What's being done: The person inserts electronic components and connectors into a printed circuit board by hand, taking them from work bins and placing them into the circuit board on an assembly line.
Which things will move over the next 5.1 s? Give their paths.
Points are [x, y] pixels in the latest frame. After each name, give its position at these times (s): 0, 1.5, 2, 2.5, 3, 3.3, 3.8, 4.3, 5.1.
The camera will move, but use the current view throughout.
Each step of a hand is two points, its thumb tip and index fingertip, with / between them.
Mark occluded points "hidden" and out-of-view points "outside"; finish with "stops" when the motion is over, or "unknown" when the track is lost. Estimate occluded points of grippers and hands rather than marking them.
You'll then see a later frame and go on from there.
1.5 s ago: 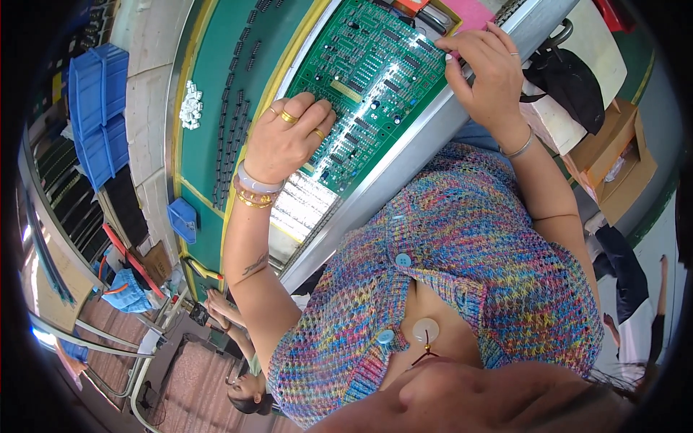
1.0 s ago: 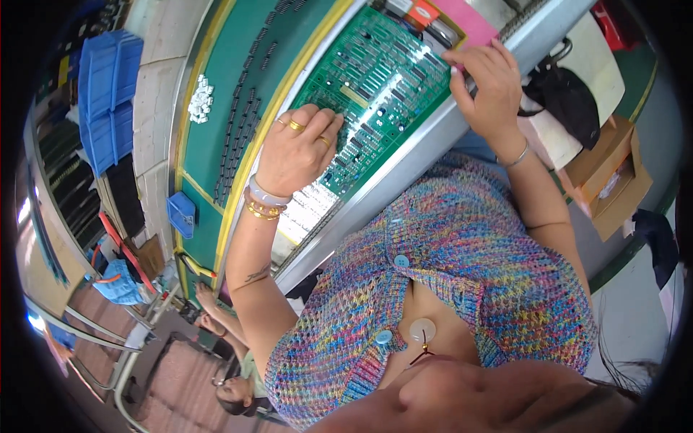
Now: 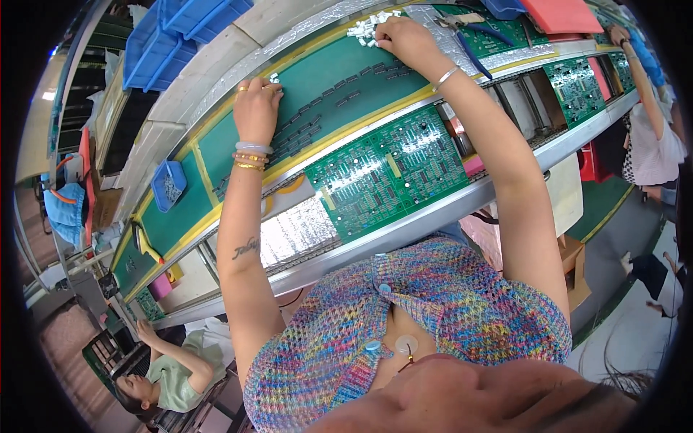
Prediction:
small white connector: hidden hidden hidden hidden hidden [288, 124] [317, 159] [328, 156] hidden
small white connector: hidden hidden hidden hidden hidden [359, 80] [350, 143] hidden hidden
left hand: [280, 94]/[278, 88] [390, 129]/[389, 126] [380, 128]/[378, 121] [280, 114]/[279, 109] [273, 102]/[268, 99] [289, 125]/[290, 119] [314, 166]/[313, 156] [323, 161]/[322, 151] [329, 164]/[329, 158]
right hand: [377, 42]/[383, 37] [411, 117]/[413, 110] [409, 120]/[410, 114] [376, 53]/[377, 49] [364, 57]/[365, 51] [355, 87]/[361, 80] [354, 146]/[354, 138] [352, 148]/[353, 145] [359, 221]/[355, 216]

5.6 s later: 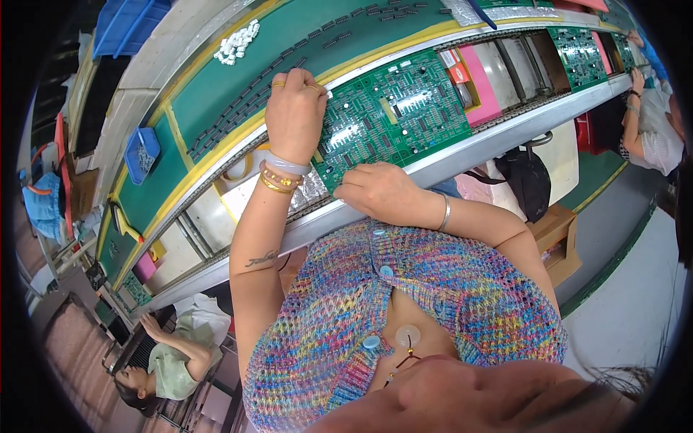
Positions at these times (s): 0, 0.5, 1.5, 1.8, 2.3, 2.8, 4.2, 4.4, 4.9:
left hand: [323, 99]/[323, 93] [324, 98]/[322, 96] [323, 99]/[329, 92] [319, 105]/[328, 96] [292, 100]/[294, 89] [287, 106]/[291, 99] [246, 221]/[249, 221] [245, 217]/[248, 218] [252, 215]/[255, 215]
right hand: [352, 201]/[344, 196] [348, 205]/[342, 199] [346, 208]/[347, 205] [345, 208]/[344, 204] [333, 213]/[330, 205] [346, 189]/[338, 178] [328, 184]/[321, 184] [321, 174]/[313, 173] [324, 170]/[314, 168]

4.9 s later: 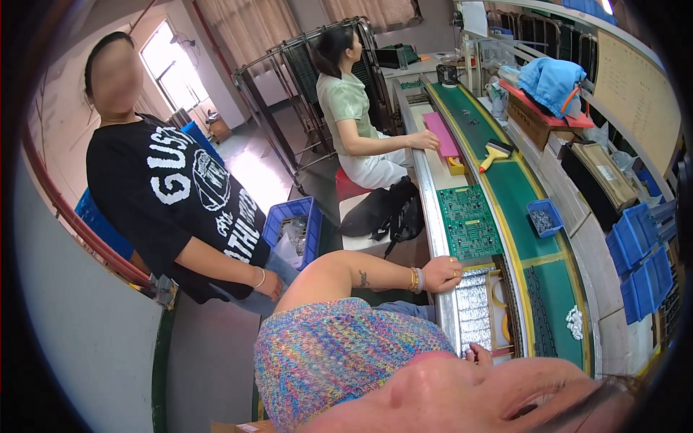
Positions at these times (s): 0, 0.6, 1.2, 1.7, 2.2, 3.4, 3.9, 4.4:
green printed circuit board: [469, 223] [469, 223] [469, 223] [469, 223] [469, 237] [487, 378] stops
left hand: [459, 282]/[456, 283] [454, 282]/[451, 284] [450, 279]/[449, 286] [453, 274]/[458, 272] [459, 199]/[448, 202] [550, 409]/[555, 408] [521, 392]/[524, 397] [504, 375]/[500, 388]
right hand: [469, 352]/[473, 345] [463, 355]/[468, 347] [459, 358]/[464, 350] [460, 357]/[466, 351] [452, 402]/[459, 398] [457, 420]/[468, 419] stops

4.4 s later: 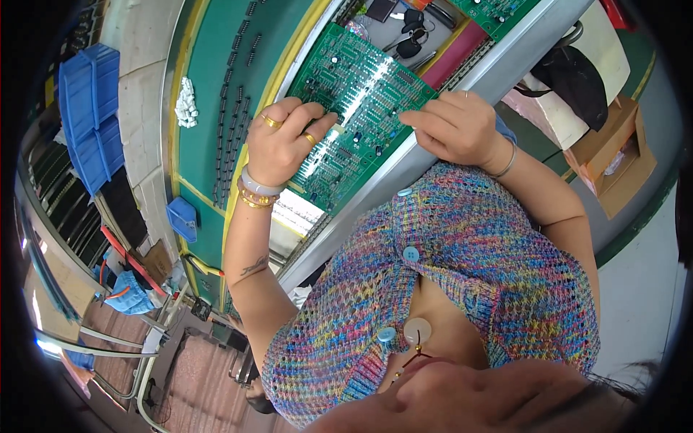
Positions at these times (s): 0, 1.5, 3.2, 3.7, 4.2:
left hand: [317, 129]/[333, 118] outside [352, 126]/[370, 116] [354, 127]/[373, 114] [348, 116]/[365, 99]

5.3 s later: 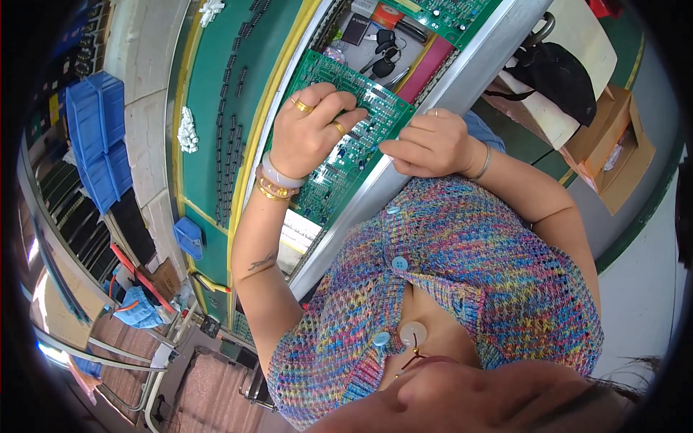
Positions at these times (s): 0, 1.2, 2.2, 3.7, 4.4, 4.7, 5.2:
left hand: [345, 126]/[361, 112] outside [321, 100]/[338, 86] [333, 119]/[347, 90] outside [284, 48]/[290, 37] [291, 192]/[300, 177]
right hand: [394, 153]/[386, 148] [386, 149]/[400, 148] [388, 149]/[401, 147] [390, 148]/[395, 146] [396, 145]/[405, 145] [398, 142]/[406, 142] [407, 137]/[405, 136]

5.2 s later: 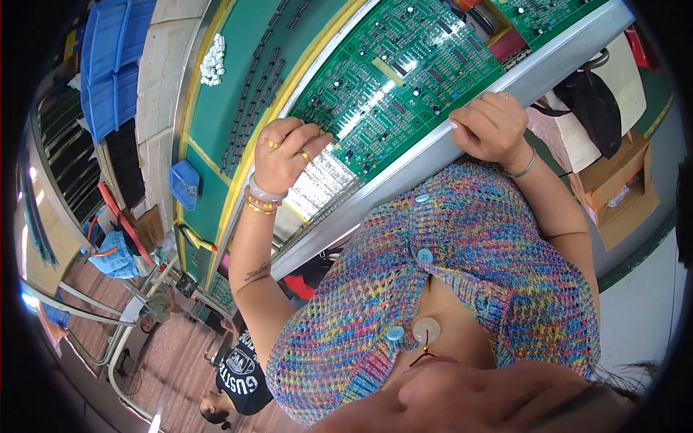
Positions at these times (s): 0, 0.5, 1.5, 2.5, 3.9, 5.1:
left hand: [315, 150]/[329, 136] [317, 149]/[334, 135] [276, 75]/[270, 70] [344, 149]/[359, 139] [363, 136]/[379, 124] [344, 113]/[360, 103]

